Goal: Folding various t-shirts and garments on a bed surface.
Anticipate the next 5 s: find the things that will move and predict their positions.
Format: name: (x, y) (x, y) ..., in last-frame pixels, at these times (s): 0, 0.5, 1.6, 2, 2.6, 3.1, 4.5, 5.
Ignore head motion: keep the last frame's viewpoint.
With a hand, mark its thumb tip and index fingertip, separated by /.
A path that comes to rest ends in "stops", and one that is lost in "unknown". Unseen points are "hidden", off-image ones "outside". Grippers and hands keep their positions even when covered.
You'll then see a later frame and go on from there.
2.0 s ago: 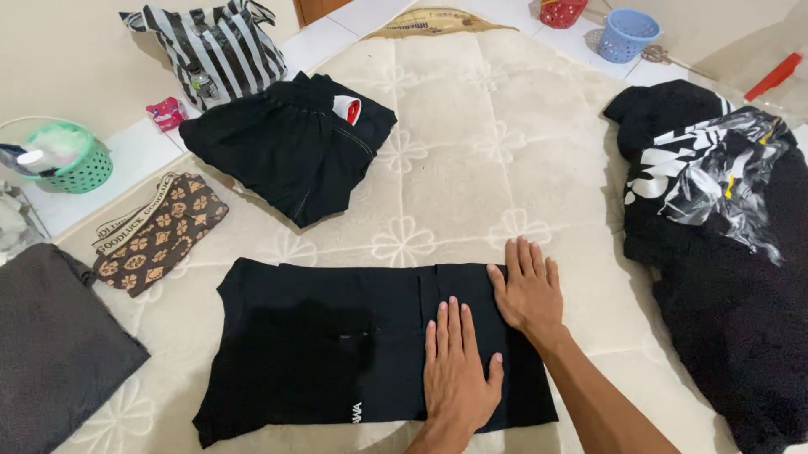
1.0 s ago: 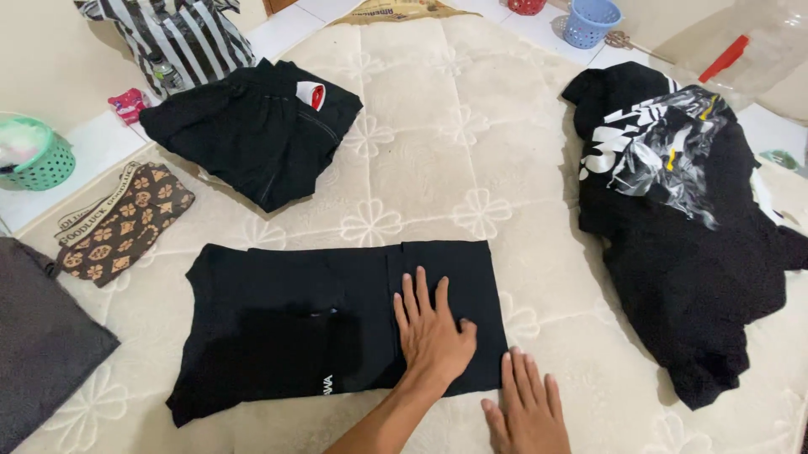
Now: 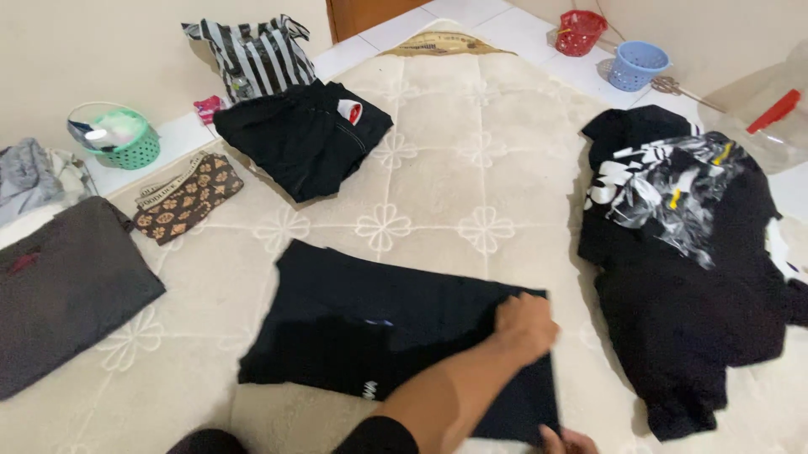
black t-shirt with small white and yellow logo: (401, 338) (448, 365) (400, 350) (427, 369) (462, 223) (439, 340) (431, 380) (436, 390)
left hand: (550, 327)/(538, 323) (595, 341)/(586, 340) (422, 306)/(461, 265) (447, 311)/(457, 301) (398, 245)/(395, 225) (366, 385)/(364, 367) outside unknown
right hand: (548, 422)/(563, 430) outside (438, 405)/(481, 407) (507, 402)/(521, 396) (554, 269)/(547, 249) (484, 429)/(499, 410) unknown

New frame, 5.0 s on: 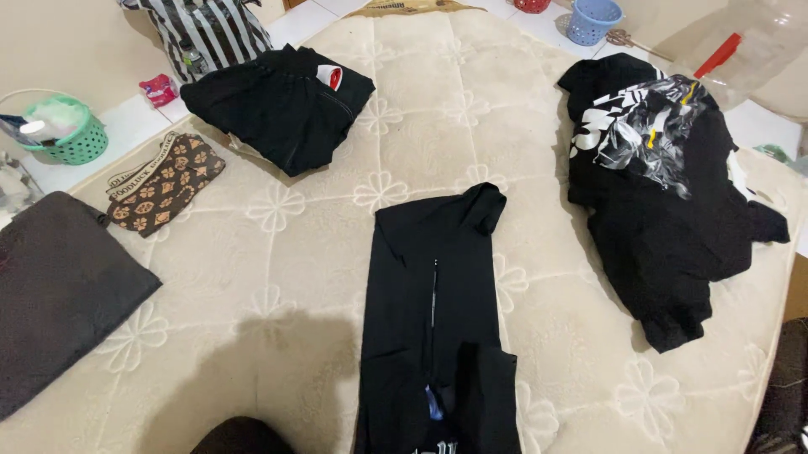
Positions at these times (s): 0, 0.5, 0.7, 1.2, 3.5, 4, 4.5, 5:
black t-shirt with small white and yellow logo: (441, 327) (441, 337) (439, 335) (438, 333) (444, 344) stops

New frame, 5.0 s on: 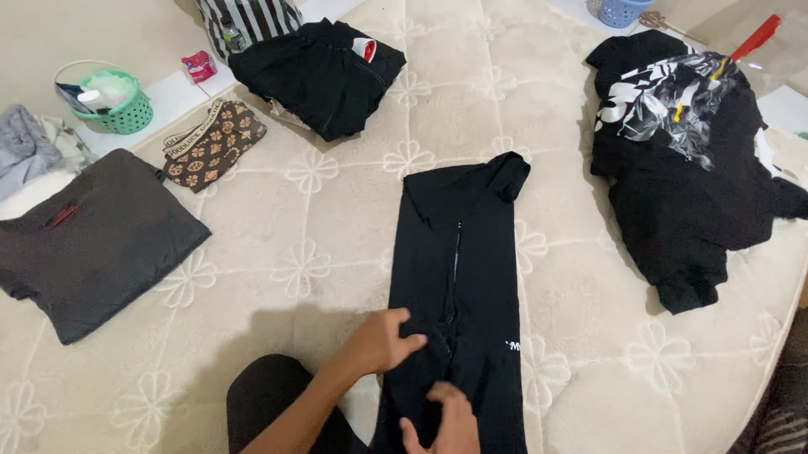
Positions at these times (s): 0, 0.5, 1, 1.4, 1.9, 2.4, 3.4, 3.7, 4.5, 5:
black t-shirt with small white and yellow logo: (454, 309) (447, 310) (453, 312) (447, 316) (446, 326) (447, 322) (446, 299) (446, 274) (448, 216) (444, 218)
left hand: (422, 340)/(408, 325) (435, 407)/(430, 390) (404, 340)/(396, 349) (399, 346)/(386, 350) (400, 356)/(384, 355) (401, 358)/(385, 329) (393, 338)/(374, 310) (419, 245)/(412, 209) (411, 125)/(393, 119) (418, 132)/(415, 125)
right hand: (408, 420)/(432, 388) (498, 382)/(491, 374) (393, 425)/(386, 391) (412, 447)/(399, 411) (411, 449)/(401, 418) (407, 453)/(406, 431) (503, 380)/(526, 363) (486, 249)/(508, 225) (512, 121)/(511, 118) (472, 153)/(480, 139)

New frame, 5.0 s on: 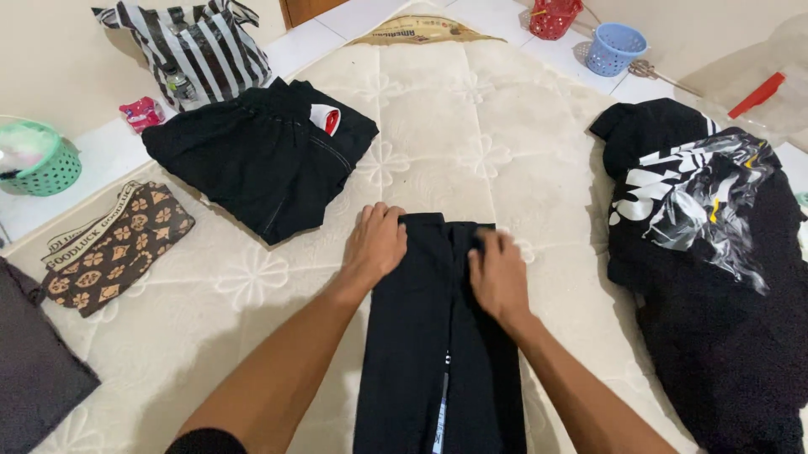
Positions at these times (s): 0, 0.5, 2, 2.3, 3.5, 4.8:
black t-shirt with small white and yellow logo: (439, 338) (451, 336) (440, 444) (442, 429) (447, 343) (447, 363)
left hand: (404, 227)/(401, 216) (400, 235)/(381, 218) (371, 369)/(367, 343) (395, 345)/(380, 324) (428, 307)/(425, 264) (393, 254)/(393, 236)
right hand: (472, 253)/(481, 233) (491, 246)/(507, 241) (512, 378)/(517, 347) (499, 347)/(505, 335) (475, 306)/(479, 267) (537, 250)/(538, 232)

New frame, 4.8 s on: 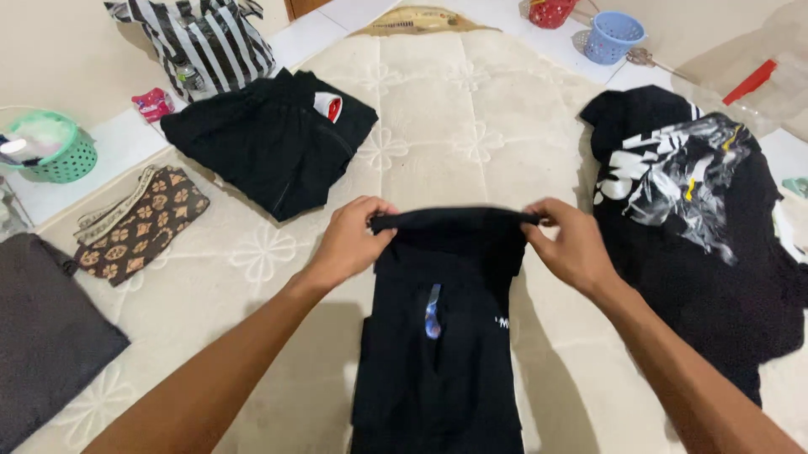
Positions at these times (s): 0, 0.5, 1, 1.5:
black t-shirt with small white and yellow logo: (442, 330) (448, 397) (448, 391) outside
left hand: (392, 231)/(393, 214) outside outside/(389, 438) (380, 378)/(387, 349)
right hand: (527, 227)/(528, 211) outside outside/(517, 452) (559, 362)/(578, 310)

